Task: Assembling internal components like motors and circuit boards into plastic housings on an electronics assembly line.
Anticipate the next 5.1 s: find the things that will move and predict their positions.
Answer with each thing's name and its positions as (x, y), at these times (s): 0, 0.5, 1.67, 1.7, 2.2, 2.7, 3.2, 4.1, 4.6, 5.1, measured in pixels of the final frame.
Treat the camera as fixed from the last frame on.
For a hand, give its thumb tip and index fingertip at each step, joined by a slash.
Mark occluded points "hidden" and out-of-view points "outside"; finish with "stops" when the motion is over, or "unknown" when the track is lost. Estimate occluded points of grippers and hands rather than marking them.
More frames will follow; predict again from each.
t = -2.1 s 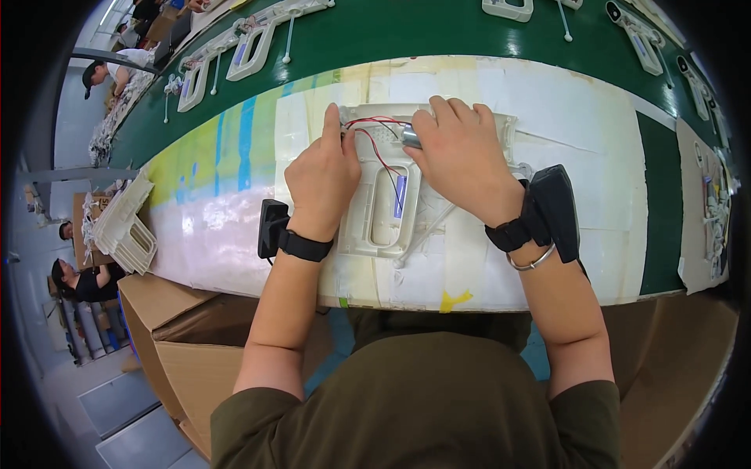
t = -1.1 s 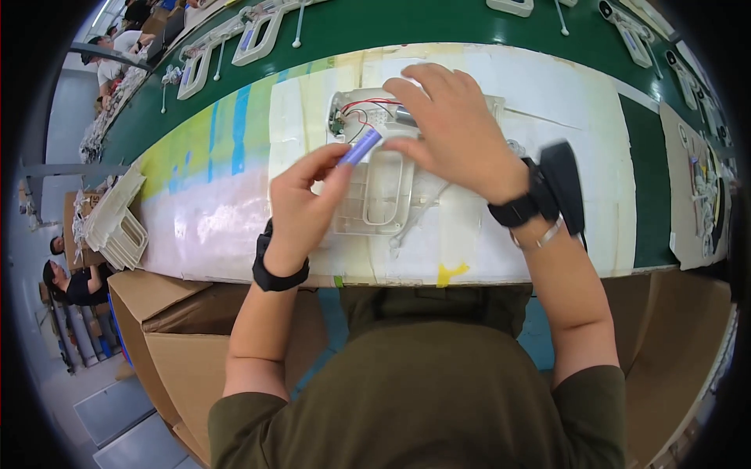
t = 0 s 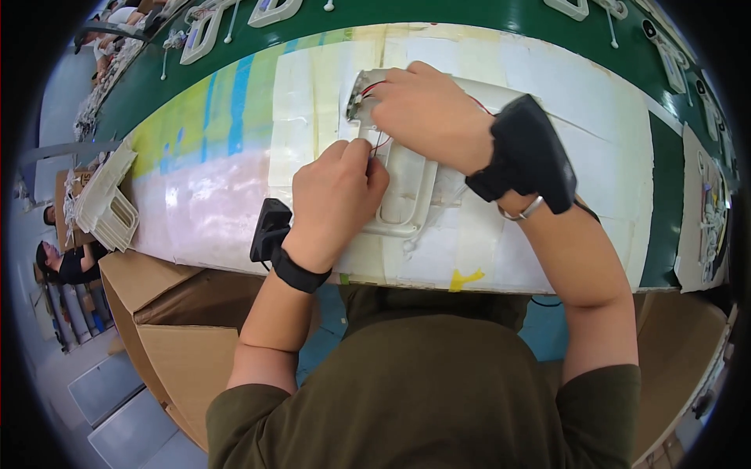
white plastic gun housing: (408, 158) (408, 158) (415, 122) (412, 120) (409, 128) (405, 127) (479, 120) (420, 125) (406, 127) (375, 118)
wired motor, battery and circuit board assembly: (366, 106) (374, 101) (435, 103) (435, 103) (435, 103) (430, 105) (433, 103) (425, 101) (411, 105) (390, 97)
left hand: (371, 162)/(367, 156) (360, 111)/(346, 84) (356, 132)/(344, 95) (355, 130)/(343, 93) (349, 114)/(340, 80) (341, 113)/(332, 78) (444, 158)/(462, 131) (502, 149)/(505, 146) (495, 160)/(493, 151) (481, 144)/(484, 134)
right hand: (403, 123)/(402, 125) (415, 106)/(407, 99) unknown

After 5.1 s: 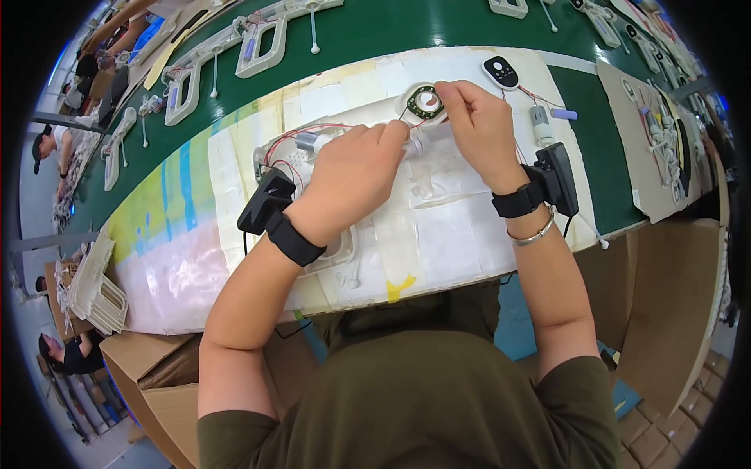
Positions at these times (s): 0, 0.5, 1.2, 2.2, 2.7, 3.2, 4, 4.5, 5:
white plastic gun housing: (307, 164) (292, 161) (335, 162) (331, 189) (321, 179) stops
wired motor, battery and circuit board assembly: (310, 142) (294, 145) (317, 144) (349, 158) (390, 132) (375, 145) (317, 148) (322, 143) (324, 148)
left hand: (399, 157)/(399, 148) (390, 136)/(386, 129) (312, 184)/(289, 131) (325, 171)/(329, 137) (375, 145)/(372, 144) (359, 145)/(359, 141) (300, 170)/(300, 160) (307, 169)/(306, 164) (343, 237)/(281, 178)
right hand: (437, 86)/(437, 97) (405, 115)/(413, 108) (414, 99)/(432, 90) (381, 155)/(382, 133) (407, 122)/(390, 114) (405, 164)/(387, 147) (349, 142)/(340, 124) (351, 141)/(348, 123) (353, 151)/(352, 132)

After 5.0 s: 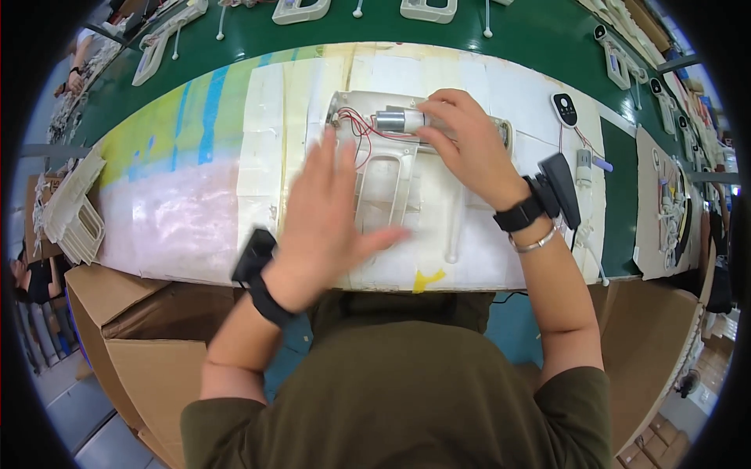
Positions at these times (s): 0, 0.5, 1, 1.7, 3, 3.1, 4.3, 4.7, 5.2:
white plastic gun housing: (397, 148) (393, 145) (471, 60) (565, 18) hidden hidden (601, 35) (601, 35) hidden
wired motor, battery and circuit board assembly: (399, 121) (396, 117) (464, 39) (563, 12) hidden hidden hidden hidden hidden
wired motor, battery and circuit board assembly: (583, 164) (583, 164) (583, 164) (577, 166) (565, 127) (575, 134) (574, 157) (512, 205) (333, 140)
white plastic gun housing: hidden hidden hidden hidden (105, 191) (120, 165) (302, 168) stops
left hand: (387, 217)/(346, 137) (381, 236)/(339, 169) (422, 154)/(393, 69) (576, 57)/(544, 18) (99, 161)/(96, 159) (107, 155)/(100, 150) (549, 107)/(559, 96) (459, 114)/(498, 39) (237, 162)/(231, 132)
right hand: (421, 134)/(427, 115) (434, 153)/(433, 148) (539, 169)/(562, 155) (565, 202)/(575, 196) (546, 174)/(549, 170) (550, 175)/(552, 170) (583, 177)/(584, 158) (492, 288)/(482, 232) (342, 166)/(334, 141)

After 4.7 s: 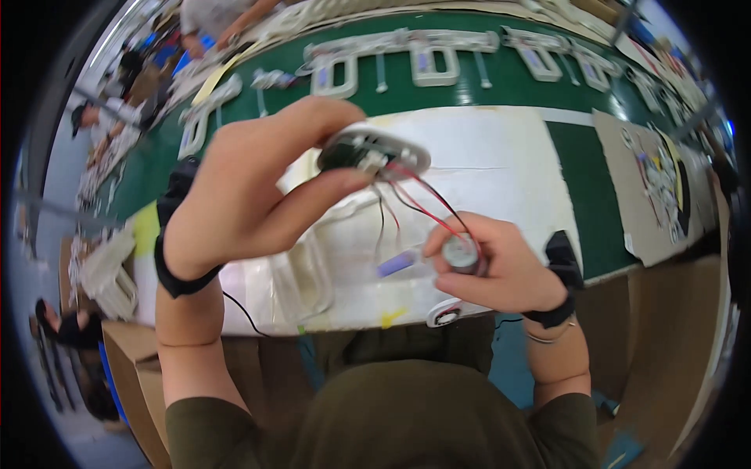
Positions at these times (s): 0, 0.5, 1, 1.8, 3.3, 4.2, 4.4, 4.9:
wired motor, battery and circuit board assembly: (440, 229) (314, 213) (290, 217) (304, 212) (266, 225) (272, 223) (272, 223) (301, 215)
white plastic gun housing: (307, 234) (307, 234) (307, 234) (315, 236) (305, 250) (305, 250) (305, 250) (304, 238)
left hand: (349, 184)/(357, 134) (262, 229)/(255, 207) (258, 235)/(237, 217) (271, 221)/(257, 199) (280, 255)/(273, 236) (294, 269)/(290, 259) (295, 266)/(290, 250) (282, 273)/(276, 251)
right hand: (436, 294)/(420, 253) (336, 226)/(329, 208) (310, 220)/(310, 204) (318, 220)/(319, 205) (298, 239)/(275, 218) (311, 230)/(308, 232) (309, 230)/(306, 232) (374, 295)/(364, 270)

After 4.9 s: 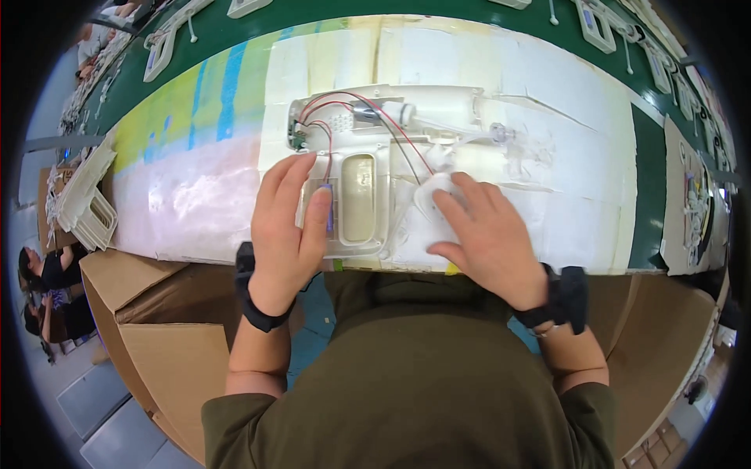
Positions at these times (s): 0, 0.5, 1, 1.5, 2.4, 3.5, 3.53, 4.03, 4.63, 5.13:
wired motor, battery and circuit board assembly: (378, 114) (387, 113) (372, 110) (341, 104) (373, 111) (429, 109) (431, 109) (368, 110) (385, 92) (377, 111)
white plastic gun housing: (370, 147) (399, 151) (364, 139) (357, 151) (380, 139) (373, 143) stops
left hand: (325, 191)/(319, 159) (353, 101)/(357, 86) (463, 137)/(466, 114) (454, 107)/(448, 104) (359, 154)/(344, 99) (419, 125)/(423, 115) (419, 125)/(424, 115) (339, 122)/(341, 94) (354, 131)/(351, 118) (356, 127)/(349, 98)
right hand: (440, 233)/(440, 202) (438, 225)/(445, 189) (502, 49)/(492, 50) (475, 110)/(488, 86) (470, 103)/(494, 107) (454, 143)/(442, 113) (454, 143)/(442, 113) (422, 113)/(413, 87) (408, 109)/(403, 82) (401, 122)/(398, 97)

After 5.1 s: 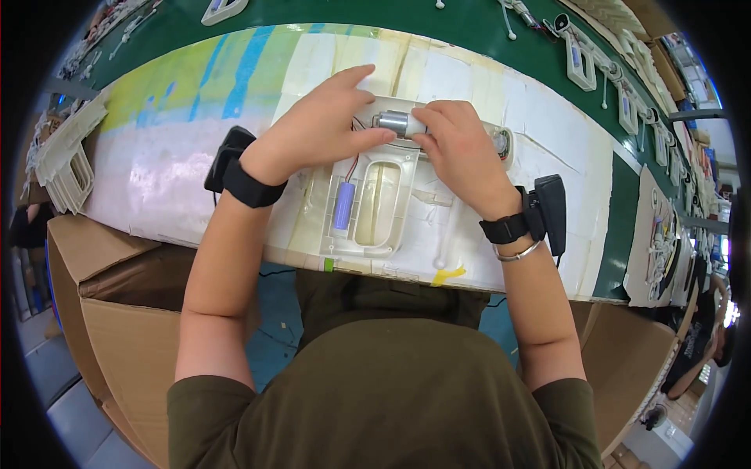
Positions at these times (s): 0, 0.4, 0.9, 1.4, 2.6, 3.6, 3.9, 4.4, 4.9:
wired motor, battery and circuit board assembly: (399, 123) (399, 127) (396, 127) (396, 127) (523, 2) (529, 6) stops
white plastic gun housing: (393, 155) (393, 157) (393, 157) (373, 180) (525, 10) (526, 16) stops
wired motor, battery and circuit board assembly: (522, 13) (522, 13) (522, 13) (533, 22) hidden (426, 192) (541, 223) (520, 187) (472, 135)
white plastic gun housing: hidden hidden hidden hidden hidden (53, 159) (74, 145) (283, 137) (291, 166)
left hand: (372, 134)/(369, 105) (373, 157)/(356, 102) (368, 158)/(352, 131) (361, 278)/(315, 187) (523, 46)/(490, 9) (117, 52)/(107, 47) (72, 150)/(70, 150) (244, 112)/(254, 93) (496, 82)/(499, 63)
right hand: (416, 138)/(419, 115) (428, 166)/(430, 144) (486, 116)/(491, 99) (564, 40)/(562, 35) unknown

